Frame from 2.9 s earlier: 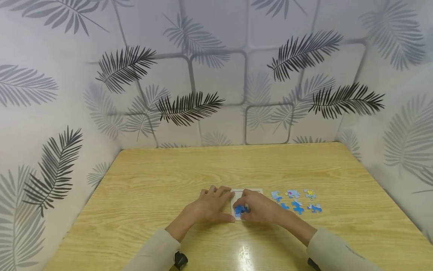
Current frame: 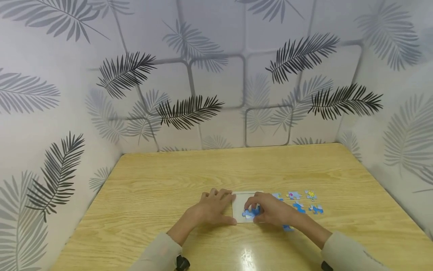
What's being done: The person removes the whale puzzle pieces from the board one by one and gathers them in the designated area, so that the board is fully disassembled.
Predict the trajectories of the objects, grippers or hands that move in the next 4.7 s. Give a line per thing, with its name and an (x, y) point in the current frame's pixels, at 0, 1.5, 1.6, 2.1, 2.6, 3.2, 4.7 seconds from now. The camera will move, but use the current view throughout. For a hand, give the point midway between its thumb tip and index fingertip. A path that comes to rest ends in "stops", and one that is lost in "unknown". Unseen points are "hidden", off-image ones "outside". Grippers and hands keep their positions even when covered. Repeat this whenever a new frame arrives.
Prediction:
blue edge puzzle piece: (250, 214) (298, 216) (302, 218) (305, 223) hidden hidden (304, 223)
light blue corner puzzle piece: (260, 213) (260, 213) (260, 213) (260, 213) (260, 213) (260, 213) (307, 213)
right hand: (248, 209) (294, 211) (297, 213) (300, 219) (266, 208) (255, 209) (301, 207)

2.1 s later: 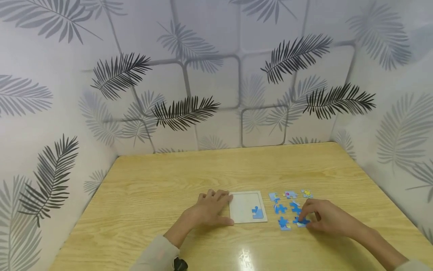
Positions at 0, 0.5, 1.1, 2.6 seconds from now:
light blue corner puzzle piece: (258, 213) (258, 213) (257, 213) (303, 212)
right hand: (296, 218) (263, 208) (252, 209) (297, 206)

